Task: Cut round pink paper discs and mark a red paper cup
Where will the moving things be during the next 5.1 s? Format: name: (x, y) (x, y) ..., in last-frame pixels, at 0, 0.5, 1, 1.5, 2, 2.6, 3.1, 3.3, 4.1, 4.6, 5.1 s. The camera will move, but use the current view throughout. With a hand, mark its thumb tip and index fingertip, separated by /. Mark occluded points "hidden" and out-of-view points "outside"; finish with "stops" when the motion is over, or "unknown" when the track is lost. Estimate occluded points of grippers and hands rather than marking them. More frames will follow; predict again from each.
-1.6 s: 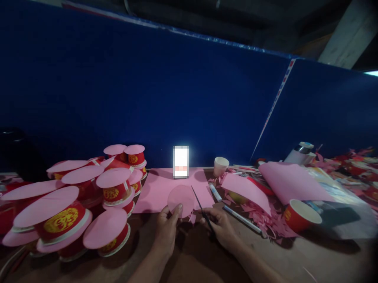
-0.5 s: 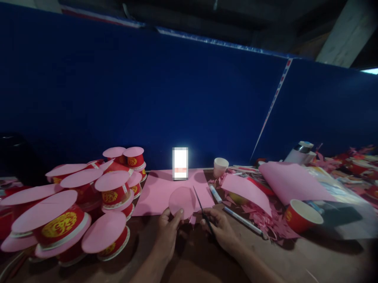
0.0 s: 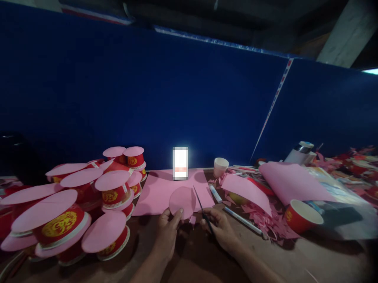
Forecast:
right hand: (200, 221)/(198, 214) (200, 222)/(198, 214) (201, 222)/(198, 214) (201, 221)/(198, 214) (201, 221)/(198, 214) (201, 221)/(200, 214) (203, 216)/(213, 220) (203, 216)/(211, 218) (208, 213)/(209, 199) (205, 216)/(204, 201) (202, 219)/(201, 205)

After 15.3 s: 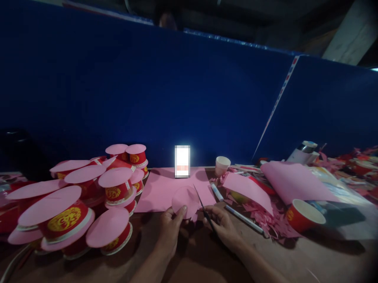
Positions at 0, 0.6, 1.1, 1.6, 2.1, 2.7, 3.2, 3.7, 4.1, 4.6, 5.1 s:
right hand: (203, 219)/(201, 211) (204, 219)/(201, 210) (203, 219)/(200, 211) (203, 219)/(199, 211) (204, 215)/(202, 209) (205, 216)/(204, 205) (207, 213)/(211, 215) (203, 221)/(200, 209) (202, 221)/(199, 211) stops

